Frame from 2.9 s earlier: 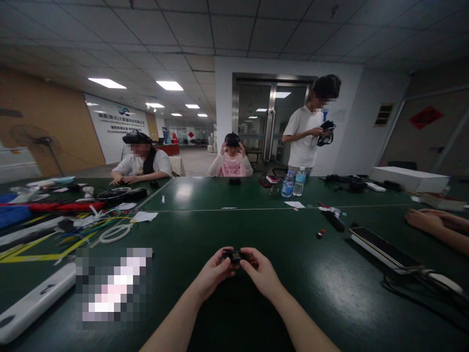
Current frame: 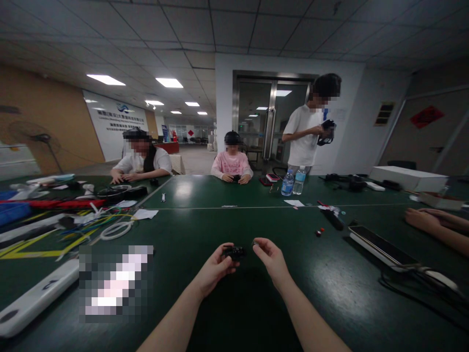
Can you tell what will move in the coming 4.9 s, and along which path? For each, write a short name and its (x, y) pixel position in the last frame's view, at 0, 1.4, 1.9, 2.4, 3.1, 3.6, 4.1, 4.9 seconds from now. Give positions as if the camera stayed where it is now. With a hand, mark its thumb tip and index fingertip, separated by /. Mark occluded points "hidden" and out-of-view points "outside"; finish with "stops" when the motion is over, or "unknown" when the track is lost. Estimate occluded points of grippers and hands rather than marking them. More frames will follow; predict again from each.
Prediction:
right hand: (254, 246)/(254, 240) (241, 262)/(237, 252) (242, 260)/(238, 249) (242, 258)/(239, 248) (242, 258)/(239, 248) (243, 259)/(239, 248) (242, 260)/(239, 248) (241, 263)/(236, 256)

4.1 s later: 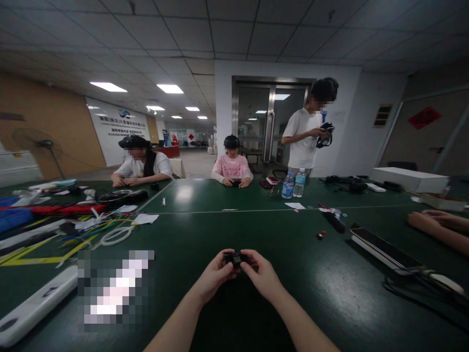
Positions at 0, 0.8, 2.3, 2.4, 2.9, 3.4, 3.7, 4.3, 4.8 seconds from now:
tiny metallic plug-in piece: hidden hidden hidden hidden (256, 245) (269, 236) (264, 237) (249, 251) hidden
right hand: (243, 264)/(239, 252) (242, 268)/(237, 260) (241, 267)/(237, 261) (241, 267)/(238, 260) (256, 249)/(255, 241) (267, 240)/(268, 233) (265, 241)/(265, 234) (248, 255)/(246, 248) (240, 268)/(237, 257)

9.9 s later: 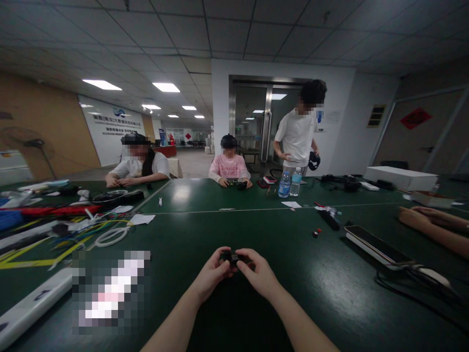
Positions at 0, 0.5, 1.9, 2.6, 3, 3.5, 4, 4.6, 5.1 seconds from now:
tiny metallic plug-in piece: hidden hidden hidden hidden hidden hidden hidden (248, 245) (262, 235)
right hand: (239, 264)/(235, 253) (237, 266)/(234, 257) (237, 266)/(235, 258) (237, 266)/(235, 259) (237, 266)/(236, 260) (237, 266)/(235, 259) (238, 265)/(235, 259) (249, 248)/(248, 243) (265, 239)/(264, 231)

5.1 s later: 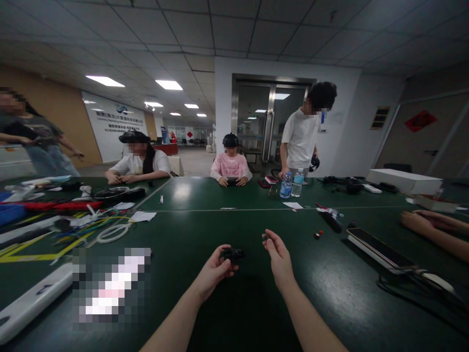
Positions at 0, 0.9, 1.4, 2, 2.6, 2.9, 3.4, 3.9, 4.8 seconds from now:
tiny metallic plug-in piece: (265, 236) (270, 233) (244, 249) (234, 257) hidden hidden hidden hidden hidden
right hand: (267, 239)/(266, 231) (269, 237)/(270, 230) (246, 254)/(245, 245) (233, 269)/(230, 264) (236, 271)/(230, 259) (239, 265)/(234, 254) (239, 262)/(234, 257) (240, 262)/(238, 248) (241, 260)/(239, 250)

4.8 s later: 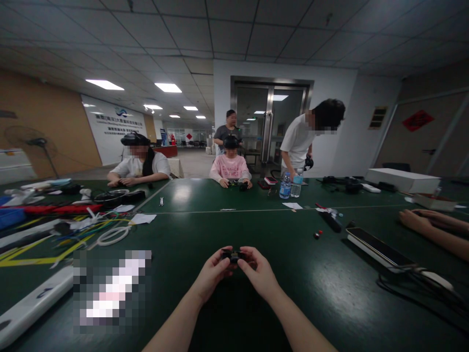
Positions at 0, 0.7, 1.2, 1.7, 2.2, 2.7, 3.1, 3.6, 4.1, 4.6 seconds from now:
small black electronic module: (232, 255) (232, 255) (233, 256) (231, 259) (231, 258) (232, 258) (233, 257) (234, 256) (233, 255) (223, 251)
left hand: (230, 259)/(231, 248) (229, 260)/(230, 248) (231, 262)/(230, 247) (232, 266)/(232, 250) (233, 264)/(234, 250) (233, 264)/(233, 251) (232, 262)/(232, 250) (231, 261)/(231, 249) (230, 261)/(230, 248) (225, 254)/(221, 245)
right hand: (240, 261)/(239, 250) (241, 261)/(239, 251) (240, 261)/(238, 251) (238, 265)/(235, 256) (238, 265)/(236, 257) (239, 265)/(236, 258) (244, 255)/(242, 249) (252, 250)/(251, 242) (257, 246)/(256, 242) (242, 270)/(236, 271)

